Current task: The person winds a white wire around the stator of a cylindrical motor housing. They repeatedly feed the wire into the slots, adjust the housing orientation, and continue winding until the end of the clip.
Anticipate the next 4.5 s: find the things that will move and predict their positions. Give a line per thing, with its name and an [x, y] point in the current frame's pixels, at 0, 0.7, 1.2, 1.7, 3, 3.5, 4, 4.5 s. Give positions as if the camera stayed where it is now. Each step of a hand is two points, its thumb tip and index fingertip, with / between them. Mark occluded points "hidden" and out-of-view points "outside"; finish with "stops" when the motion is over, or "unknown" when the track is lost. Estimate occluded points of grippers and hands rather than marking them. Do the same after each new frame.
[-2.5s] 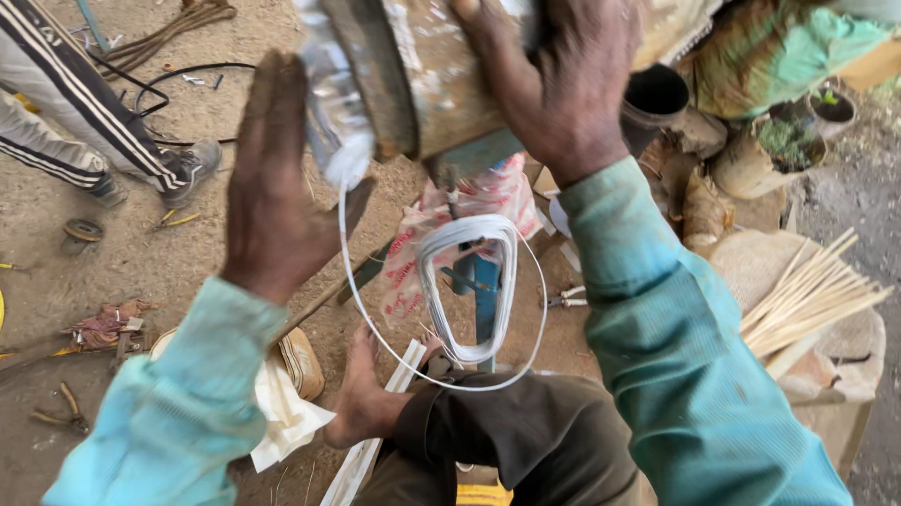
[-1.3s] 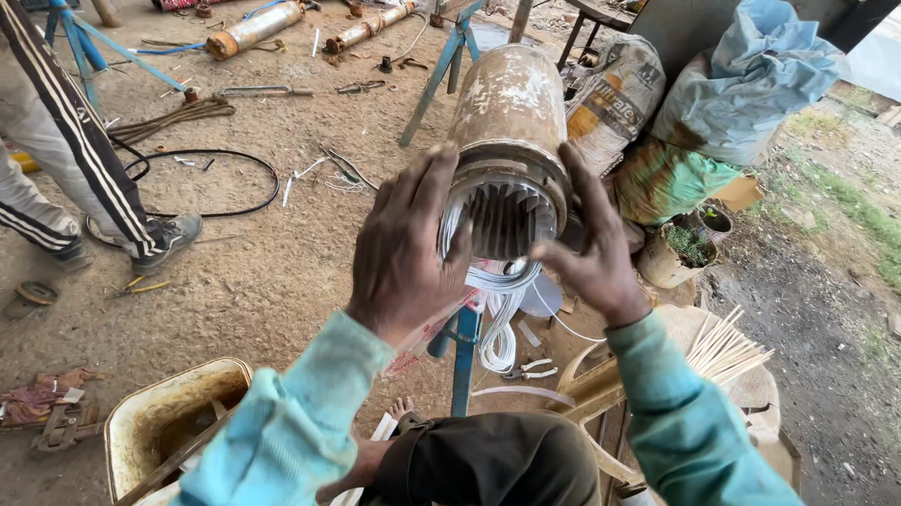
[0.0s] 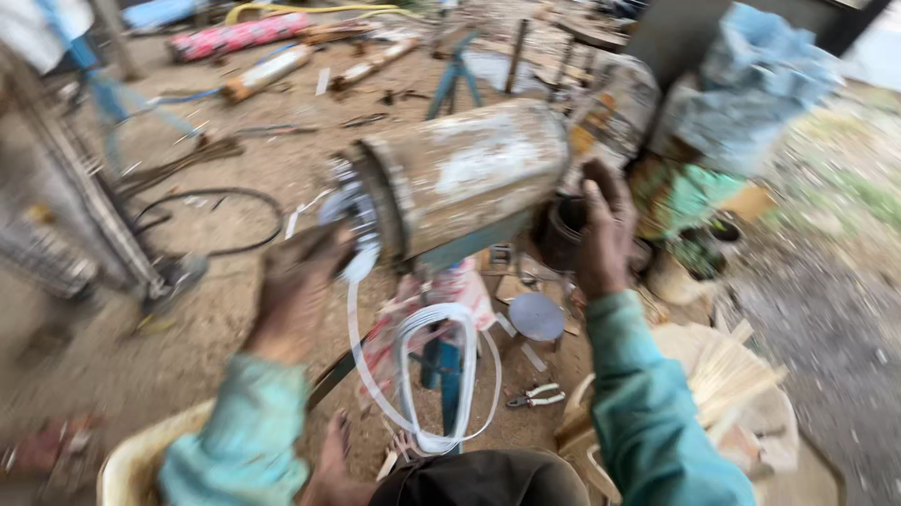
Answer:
cylindrical motor housing: [458, 176] [435, 180] [438, 176] [459, 174] [446, 179] [439, 179] [434, 174] [429, 174]
white winding wire: [355, 250] [324, 271] [325, 271] [352, 244] [330, 229] [320, 232] [300, 230] [332, 254]
left hand: [348, 233]/[359, 223] [315, 233]/[323, 236] [347, 219]/[368, 226] [371, 261]/[344, 223] [386, 284]/[341, 239] [379, 267]/[325, 226] [412, 252]/[324, 207] [244, 137]/[248, 136]
right hand: [586, 172]/[589, 145] [566, 174]/[558, 142] [563, 176]/[558, 140] [549, 163]/[554, 129] [538, 133]/[523, 151] [529, 131]/[517, 127] [520, 118]/[508, 105] [518, 74]/[494, 82]

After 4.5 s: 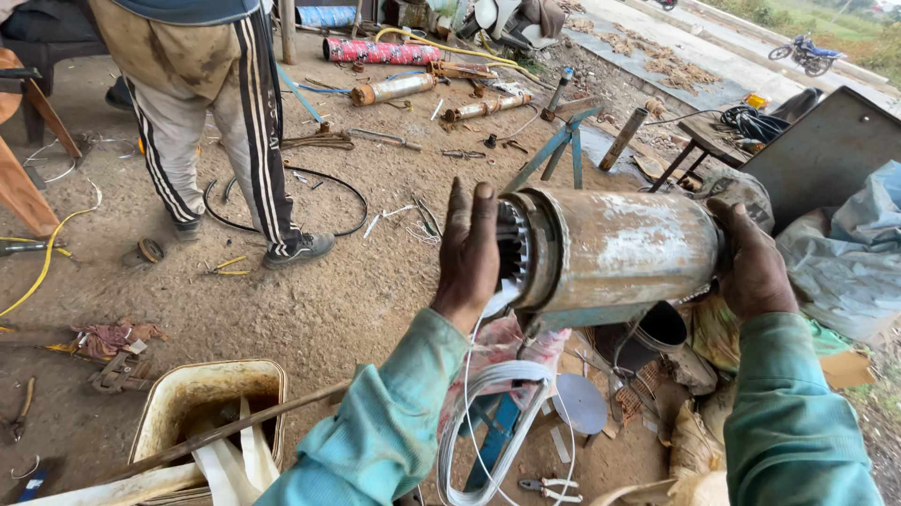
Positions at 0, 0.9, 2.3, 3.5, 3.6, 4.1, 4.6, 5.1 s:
cylindrical motor housing: [612, 249] [600, 259] [593, 318] [624, 256] [614, 254] [594, 257] [612, 258] [612, 258]
white winding wire: [503, 295] [524, 348] [566, 394] [420, 445] stops
left hand: [490, 169]/[455, 160] [550, 266]/[529, 205] [564, 312]/[535, 273] [596, 236]/[555, 225] [587, 246]/[545, 237] [517, 273]/[498, 246] [550, 245]/[509, 247] [613, 306]/[597, 317]
right hand: [735, 183]/[693, 179] [571, 364]/[632, 268] [612, 374]/[685, 333] [679, 325]/[700, 293] [799, 321]/[799, 305] [708, 332]/[698, 332] [724, 284]/[703, 286] [672, 177]/[679, 180]

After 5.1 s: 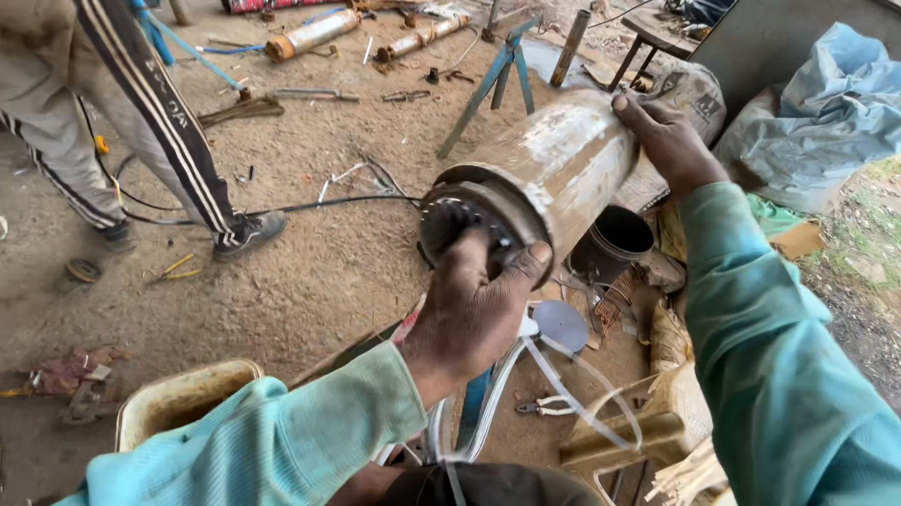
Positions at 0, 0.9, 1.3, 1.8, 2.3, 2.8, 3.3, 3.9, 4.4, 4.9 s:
cylindrical motor housing: [542, 183] [557, 210] [579, 214] [566, 197] [554, 185] [550, 188] [540, 225] [530, 331] stops
white winding wire: [527, 326] [527, 326] [527, 326] [427, 233] [396, 209] [403, 205] [561, 320] [562, 325] [556, 323] [569, 336]
left hand: [534, 240]/[526, 252] [514, 221]/[483, 171] [493, 161]/[468, 122] [468, 241]/[448, 221] [456, 227]/[441, 199] [471, 215]/[440, 221] [578, 406]/[526, 316] [468, 413]/[479, 415] outside [468, 394]/[465, 404]
right hand: [587, 80]/[601, 82] [598, 227]/[598, 190] [546, 278]/[556, 216] [682, 145]/[662, 133] [686, 217]/[663, 199] [690, 182]/[658, 169] [664, 251]/[644, 202] [614, 406]/[639, 372] [506, 421]/[468, 400] [517, 394]/[467, 399]

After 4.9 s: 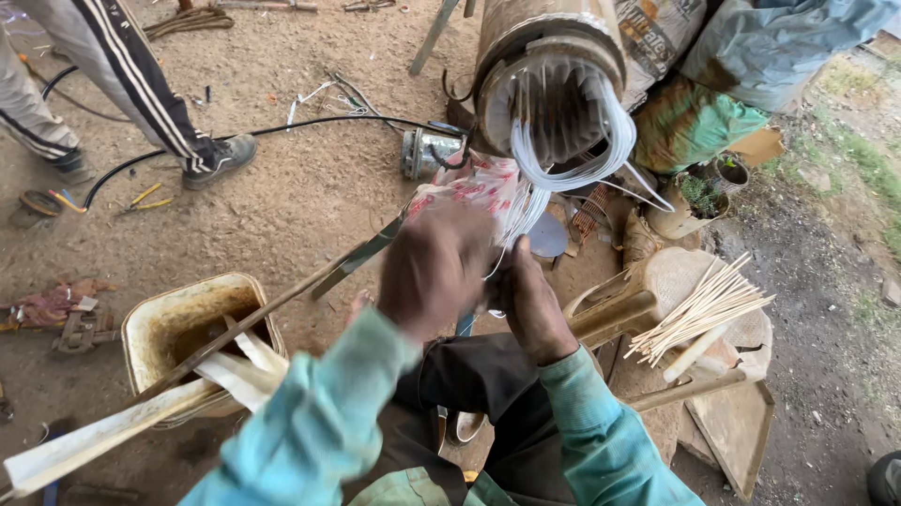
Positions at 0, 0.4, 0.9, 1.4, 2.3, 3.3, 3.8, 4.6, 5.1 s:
cylindrical motor housing: [549, 63] [549, 63] [549, 63] [549, 63] [606, 3] outside [589, 42] [550, 3] outside
white winding wire: [570, 176] [563, 175] [564, 175] [541, 177] [508, 99] [426, 44] [426, 40] [410, 37] [416, 44]
left hand: [484, 223]/[480, 236] [436, 260]/[398, 259] [446, 282]/[442, 275] [493, 227]/[491, 204] [518, 111]/outside [420, 63]/[423, 51] [407, 14]/[403, 13] [407, 57]/[405, 29] outside
right hand: [520, 245]/[472, 259] [501, 257]/[464, 265] [495, 257]/[468, 260] [477, 260]/[459, 261] [589, 240]/[598, 214] outside/[411, 19] unknown

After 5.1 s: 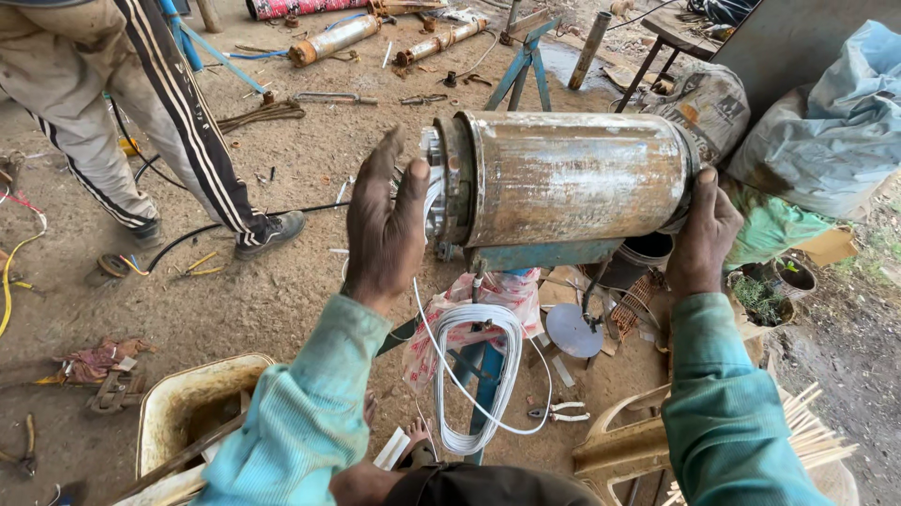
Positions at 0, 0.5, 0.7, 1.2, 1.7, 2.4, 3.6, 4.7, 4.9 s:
cylindrical motor housing: [563, 179] [561, 181] [558, 183] [565, 185] [561, 184] [547, 185] [566, 196] stops
white winding wire: [432, 197] [422, 210] [412, 212] [419, 308] [416, 217] [401, 224] [422, 256] [448, 258] [452, 252]
left hand: [429, 158]/[406, 119] [400, 152]/[402, 123] [352, 165]/[369, 138] [387, 147]/[412, 246] [347, 199]/[367, 211] [439, 295]/[400, 127] [447, 280]/[404, 145] [444, 281]/[399, 142] [443, 283]/[402, 135]
right hand: [718, 142]/[672, 173] [715, 157]/[667, 170] [714, 156]/[665, 172] [718, 158]/[672, 167] [716, 154]/[665, 166] [711, 165]/[663, 173] [726, 190]/[702, 164] [725, 183]/[703, 153] [729, 176]/[709, 150]

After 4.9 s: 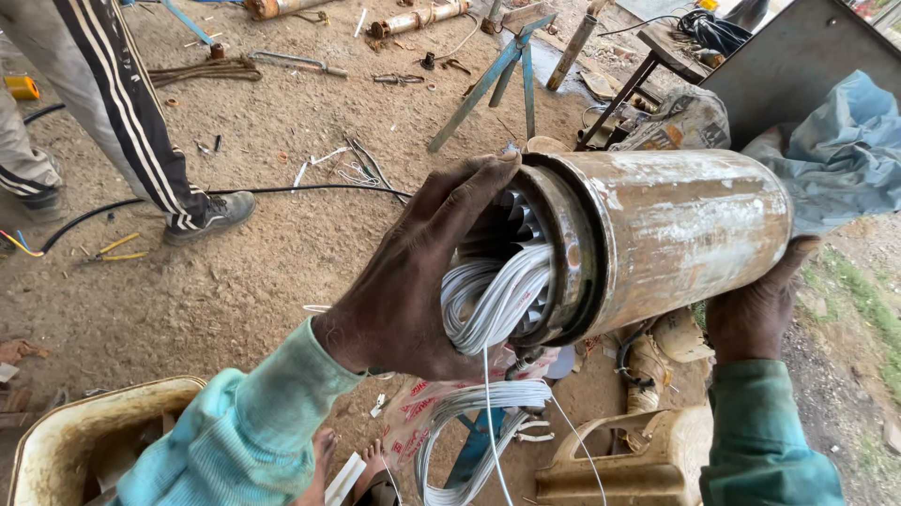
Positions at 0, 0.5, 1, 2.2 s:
cylindrical motor housing: [641, 242] [634, 247] [603, 268] [616, 294]
white winding wire: [493, 298] [509, 311] [559, 379] [551, 420]
left hand: [519, 366]/[496, 165] [530, 377]/[495, 179] [585, 416]/[504, 220] outside/[349, 470]
right hand: [820, 243]/[775, 203] [816, 220]/[742, 187] [573, 443]/[640, 226] [569, 380]/[564, 245]

